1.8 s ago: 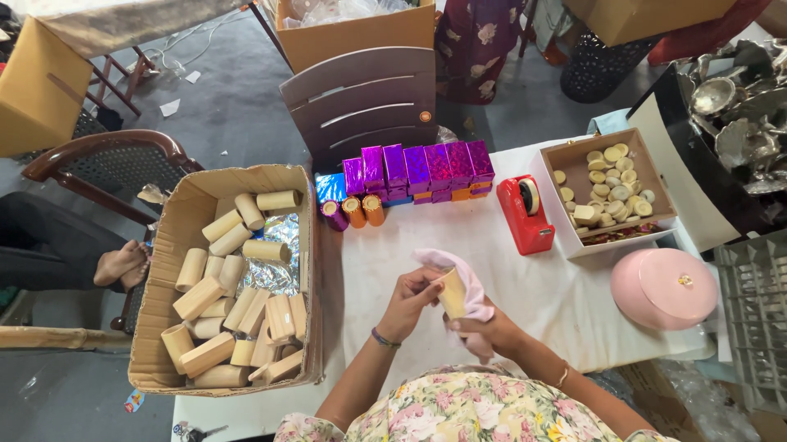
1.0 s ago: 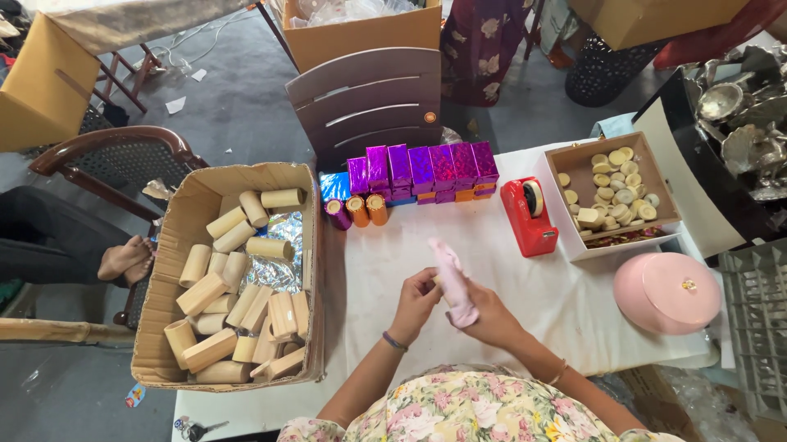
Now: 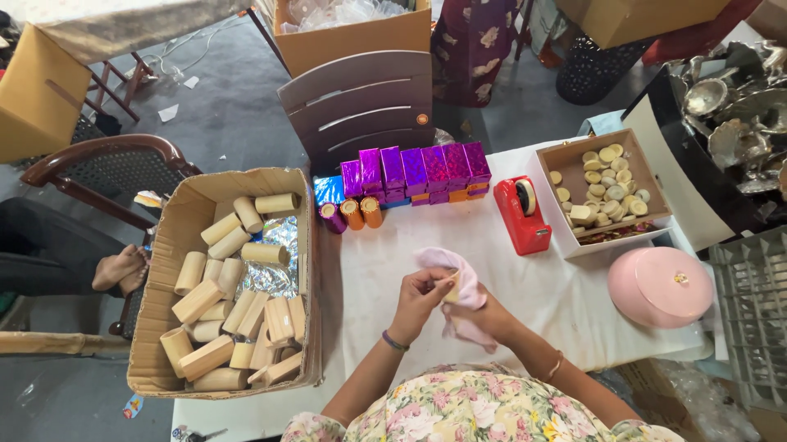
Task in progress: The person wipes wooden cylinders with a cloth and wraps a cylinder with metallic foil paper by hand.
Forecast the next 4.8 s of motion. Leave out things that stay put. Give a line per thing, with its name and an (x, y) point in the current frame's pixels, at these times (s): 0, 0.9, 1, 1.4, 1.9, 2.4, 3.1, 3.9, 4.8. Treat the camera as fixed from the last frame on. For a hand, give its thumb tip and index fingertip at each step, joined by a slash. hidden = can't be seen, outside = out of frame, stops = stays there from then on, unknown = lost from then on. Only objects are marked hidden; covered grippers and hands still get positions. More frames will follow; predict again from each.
pale wooden cylinder: (450, 290) (458, 273) (472, 292) (470, 267) (456, 301) (458, 286) (435, 282) (443, 289) (460, 296)
light pink cloth: (464, 287) (481, 261) (477, 275) (503, 259) (470, 292) (482, 290) (459, 295) (460, 293) (477, 278)
left hand: (450, 282)/(455, 283) (446, 280)/(449, 281) (473, 313)/(471, 311) (452, 279)/(449, 277) (448, 280)/(463, 286) (459, 286)/(448, 273) (438, 268)/(440, 270) (446, 275)/(449, 276) (443, 281)/(459, 286)
right hand: (448, 308)/(442, 287) (474, 275)/(471, 264) (482, 258)/(465, 272) (484, 272)/(488, 258) (473, 295)/(468, 282) (486, 269)/(470, 280) (447, 303)/(462, 278) (449, 311)/(455, 268) (472, 281)/(472, 272)

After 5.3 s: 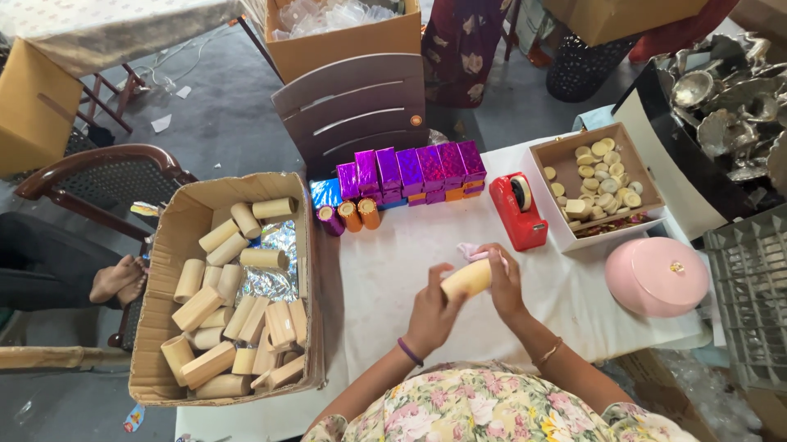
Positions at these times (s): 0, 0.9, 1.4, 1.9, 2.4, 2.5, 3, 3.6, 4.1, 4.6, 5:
pale wooden cylinder: (467, 280) (467, 285) (463, 300) (456, 301) (456, 303) (452, 304) (454, 301) (466, 292) (462, 295) (473, 307) (460, 294)
light pink cloth: (476, 253) (490, 264) (482, 277) (471, 286) (473, 287) (467, 295) (468, 292) (491, 271) (486, 277) (483, 284) (482, 288)
left hand: (465, 288)/(452, 267) (462, 294)/(457, 271) (462, 298)/(461, 280) (444, 286)/(452, 284) (441, 289)/(443, 285) (437, 287)/(447, 295) (437, 283)/(448, 289) (460, 293)/(462, 280) (455, 288)/(461, 282) (479, 324)/(480, 294) (475, 309)/(461, 278)
right hand: (492, 250)/(478, 255) (496, 267)/(483, 266) (488, 283)/(479, 276) (470, 287)/(466, 279) (475, 288)/(463, 276) (468, 299)/(460, 290) (468, 295)/(461, 285) (490, 276)/(486, 268) (486, 280)/(477, 269) (471, 274)/(459, 283) (475, 284)/(472, 280)

